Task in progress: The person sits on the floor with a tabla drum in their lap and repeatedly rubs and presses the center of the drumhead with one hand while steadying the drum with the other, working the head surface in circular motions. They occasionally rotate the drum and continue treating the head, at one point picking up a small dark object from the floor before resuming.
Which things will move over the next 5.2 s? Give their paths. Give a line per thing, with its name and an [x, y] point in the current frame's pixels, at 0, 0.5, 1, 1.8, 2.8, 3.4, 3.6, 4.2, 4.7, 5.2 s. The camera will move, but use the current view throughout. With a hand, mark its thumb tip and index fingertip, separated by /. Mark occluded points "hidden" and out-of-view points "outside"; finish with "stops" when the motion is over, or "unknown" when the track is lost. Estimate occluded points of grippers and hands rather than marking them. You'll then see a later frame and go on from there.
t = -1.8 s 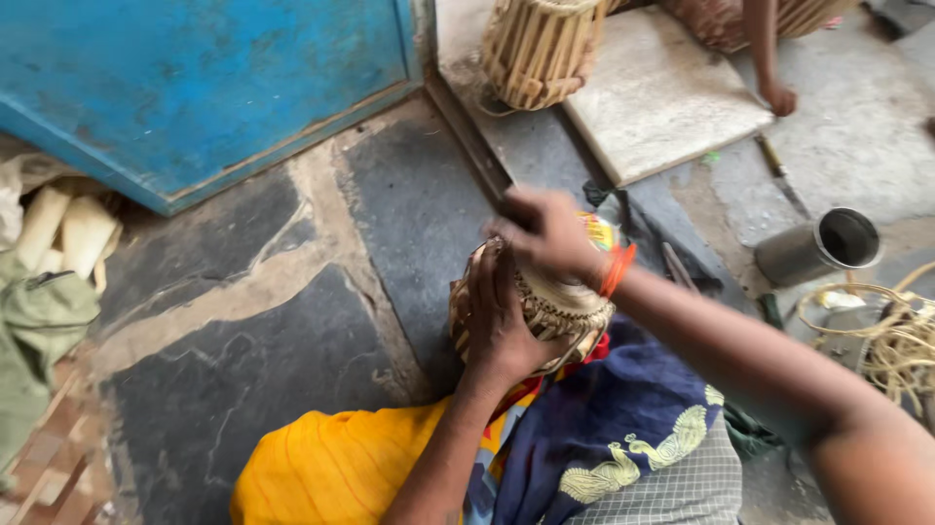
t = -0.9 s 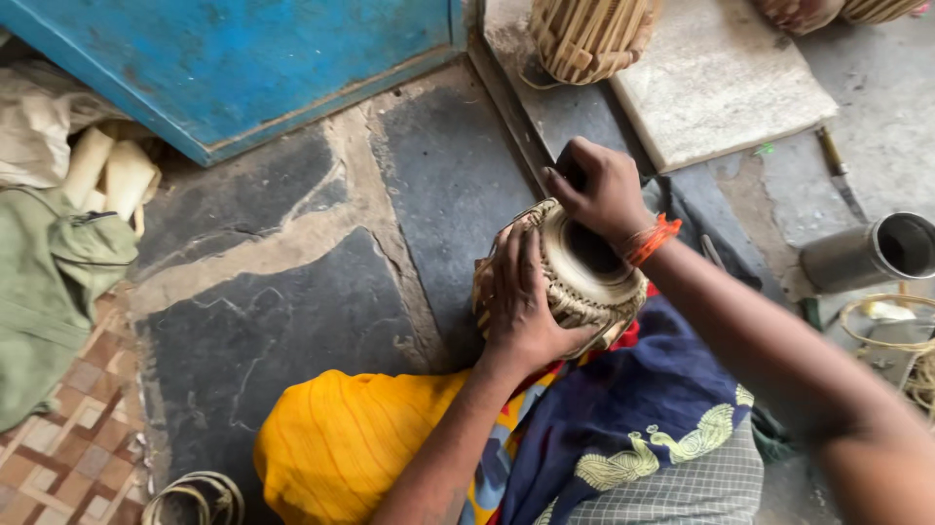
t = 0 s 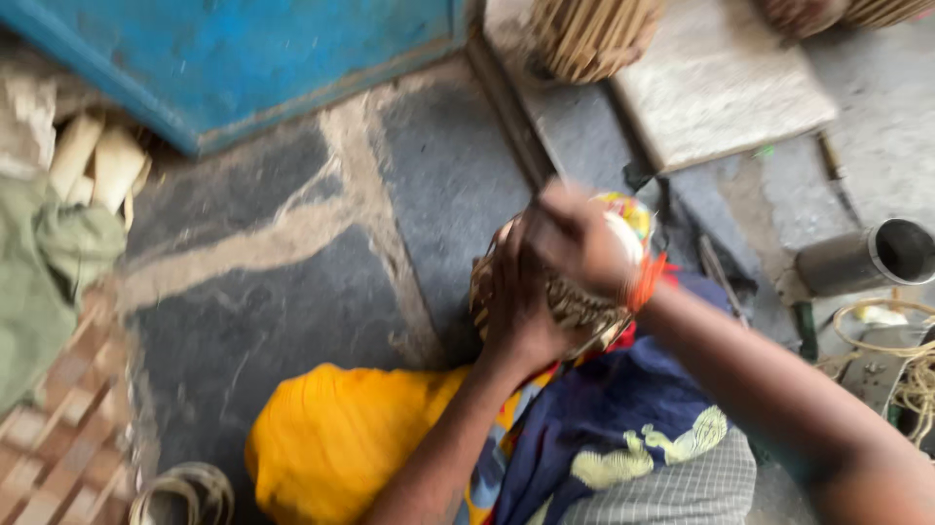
small tabla drum with leather lacing: [558, 284] [564, 283] [547, 286] [538, 306] [482, 283] [484, 284] [495, 290] [492, 290] [502, 289] [506, 292]
dark polishing stone: [546, 207] [554, 179] hidden hidden hidden hidden hidden hidden hidden hidden
left hand: [599, 322]/[536, 225] [599, 329]/[531, 232] [565, 347]/[501, 256] [542, 275]/[549, 254] [531, 206]/[528, 198] [531, 184]/[511, 183] [532, 180]/[512, 183] [533, 181]/[516, 181] [535, 178]/[521, 178] [548, 192]/[537, 189]
right hand: [531, 202]/[548, 203] [526, 196]/[557, 193] [547, 253]/[557, 245] [559, 361]/[603, 273] [506, 330]/[531, 243] [504, 329]/[530, 236] [504, 328]/[529, 236] [508, 330]/[533, 242] [517, 331]/[543, 239] [526, 336]/[551, 244]

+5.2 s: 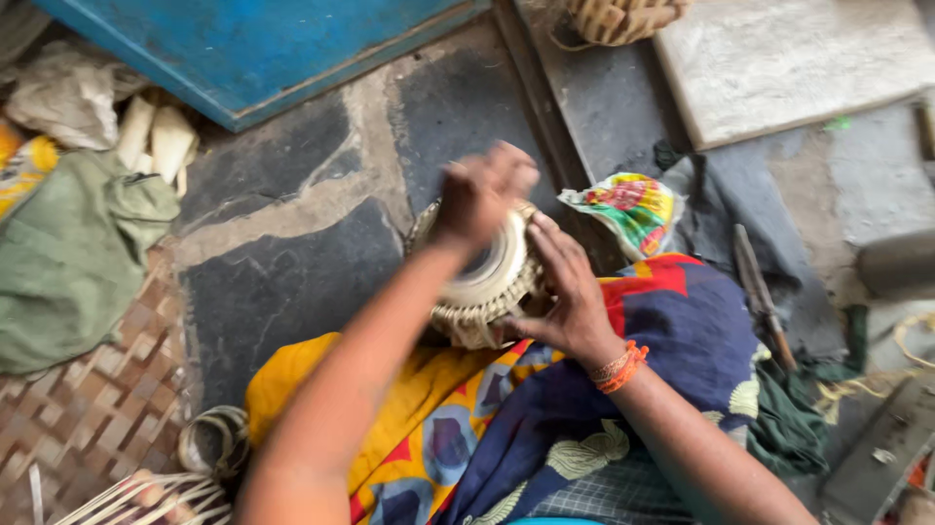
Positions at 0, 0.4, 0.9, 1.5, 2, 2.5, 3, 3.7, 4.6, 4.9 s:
small tabla drum with leather lacing: [479, 273] [494, 274] [511, 275] [516, 277] [530, 289] [530, 287] [524, 281] stops
left hand: [529, 165]/[519, 162] [541, 181]/[534, 176] [559, 227]/[562, 224] [573, 248]/[560, 245] [540, 221]/[531, 227] [552, 232]/[542, 232] [561, 239]/[550, 241] [565, 249]/[550, 257] [500, 219]/[512, 193] [501, 221]/[516, 209]
right hand: [500, 321]/[531, 224] [517, 326]/[552, 232] [543, 349]/[585, 253] [545, 344]/[586, 254] [546, 344]/[589, 254] [548, 343]/[588, 255] [547, 345]/[591, 259] [550, 346]/[591, 260] [516, 284]/[533, 262] [487, 290]/[498, 276]

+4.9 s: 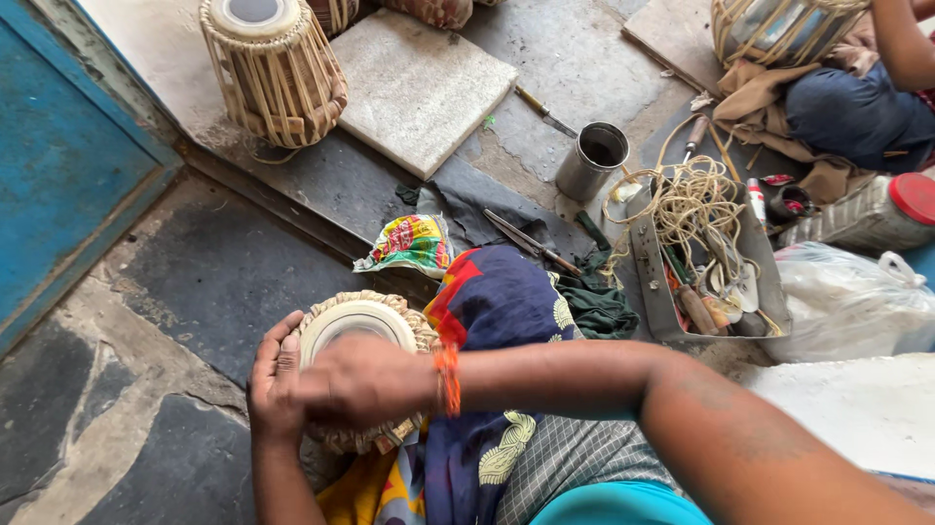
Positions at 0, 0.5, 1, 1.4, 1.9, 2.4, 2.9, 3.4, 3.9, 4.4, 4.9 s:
dark polishing stone: [330, 362] [316, 337] hidden hidden hidden hidden hidden hidden hidden hidden hidden
left hand: [289, 339]/[299, 319] [280, 340]/[291, 320] [279, 344]/[261, 327] [276, 344]/[285, 321] [270, 346]/[277, 325] stops
right hand: [312, 409]/[312, 389] [309, 357]/[320, 335] [314, 432]/[298, 418] [315, 412]/[298, 401] [310, 397]/[299, 378] [327, 405]/[298, 391] [308, 411]/[315, 382] [314, 406]/[298, 389] [317, 409]/[316, 390] [309, 391]/[303, 373] [332, 416]/[304, 407]

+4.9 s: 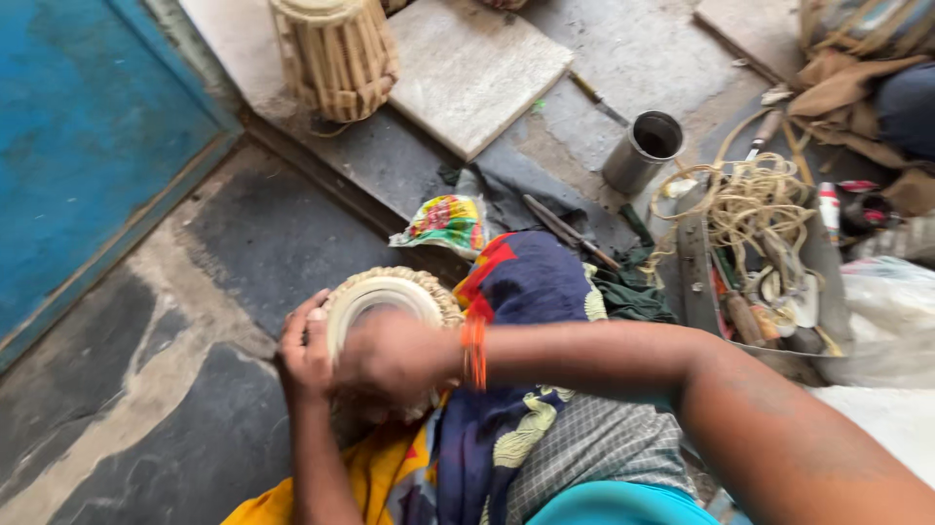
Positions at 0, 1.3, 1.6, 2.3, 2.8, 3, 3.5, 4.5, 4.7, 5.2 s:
small tabla drum with leather lacing: [387, 344] [386, 345] [388, 345] [389, 344] [391, 346] [388, 343] [391, 348] [362, 343] [358, 348] [338, 339]
left hand: [315, 314]/[322, 297] [316, 313]/[322, 295] [315, 314]/[322, 295] [316, 313]/[323, 296] [317, 315]/[324, 296] [317, 316]/[324, 297] [315, 315]/[322, 297] [353, 284]/[357, 278] [325, 279]/[342, 273] [330, 265]/[319, 268]
right hand: [362, 385]/[336, 373] [349, 359]/[348, 334] [356, 377]/[353, 354] [354, 379]/[345, 354] [351, 374]/[338, 358] [369, 383]/[338, 375] [349, 338]/[357, 322] [402, 401]/[391, 302] [399, 397]/[383, 294] [379, 389]/[368, 284]

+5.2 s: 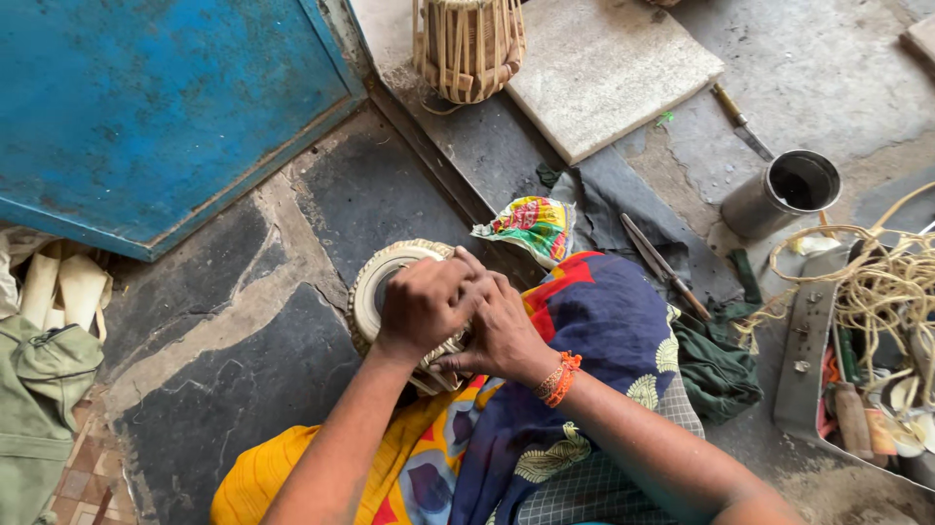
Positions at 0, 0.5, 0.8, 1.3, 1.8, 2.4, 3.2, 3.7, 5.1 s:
left hand: [423, 240]/[412, 240] [418, 250]/[410, 250] [413, 250]/[406, 248] [428, 257]/[419, 257] [424, 257]/[415, 254] [414, 253]/[406, 250] [426, 262]/[416, 260] [407, 256]/[404, 252] [421, 241]/[440, 239]

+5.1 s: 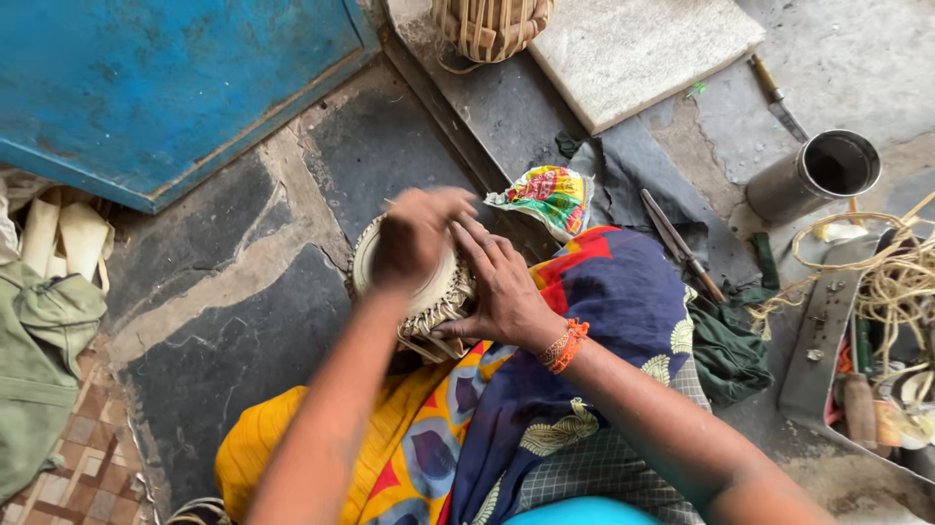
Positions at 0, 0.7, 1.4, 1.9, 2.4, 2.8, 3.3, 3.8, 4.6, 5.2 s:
small tabla drum with leather lacing: [416, 283] [422, 282] [425, 278] [431, 280] [426, 283] [435, 285] [429, 277] [439, 281] stops
left hand: [434, 197]/[456, 195] [436, 208]/[441, 208] [449, 191]/[447, 190] [463, 186]/[455, 185] [463, 189]/[452, 185] [481, 191]/[465, 186] [473, 208]/[462, 200] [488, 204]/[472, 199] [497, 227]/[488, 212] [501, 221]/[487, 209]
right hand: [440, 335]/[459, 229] [450, 338]/[472, 229] [454, 333]/[475, 223] [455, 331]/[473, 220] [455, 333]/[473, 224] [460, 333]/[477, 224] [463, 337]/[474, 239] [463, 331]/[478, 220] [464, 334]/[475, 228] [470, 334]/[483, 227]

